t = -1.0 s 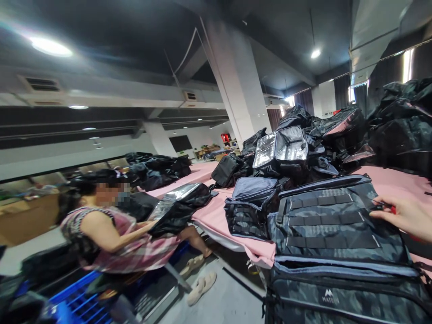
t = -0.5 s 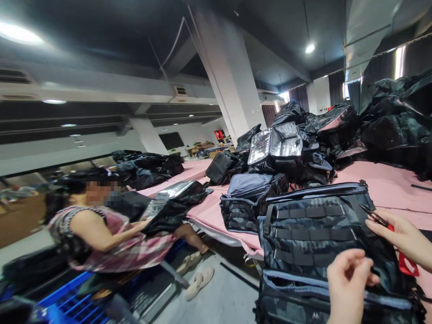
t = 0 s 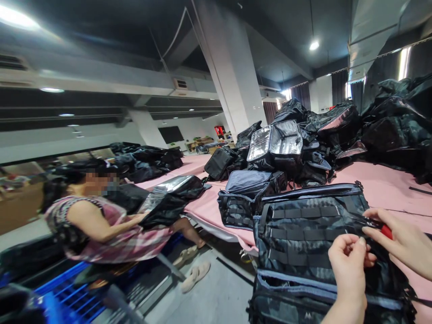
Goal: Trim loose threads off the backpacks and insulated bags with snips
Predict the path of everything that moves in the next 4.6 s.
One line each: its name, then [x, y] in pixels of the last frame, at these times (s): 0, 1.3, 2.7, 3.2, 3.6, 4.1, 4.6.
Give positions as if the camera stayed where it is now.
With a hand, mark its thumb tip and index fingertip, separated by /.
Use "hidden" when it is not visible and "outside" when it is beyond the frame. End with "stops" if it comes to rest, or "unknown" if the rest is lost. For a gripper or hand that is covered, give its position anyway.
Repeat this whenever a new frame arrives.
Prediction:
red-handled thread snips: hidden hidden [397, 229] [382, 233] [380, 228] [384, 258] [373, 249]
black backpack webbing strap: [353, 213] [353, 213] [353, 213] [354, 218] [334, 217] [336, 222] [336, 221]
left hand: [363, 235]/[361, 242] [370, 235]/[365, 244] [335, 236]/[353, 267] [355, 232]/[362, 232] [328, 224]/[326, 228] [335, 235]/[332, 236] [334, 236]/[335, 239]

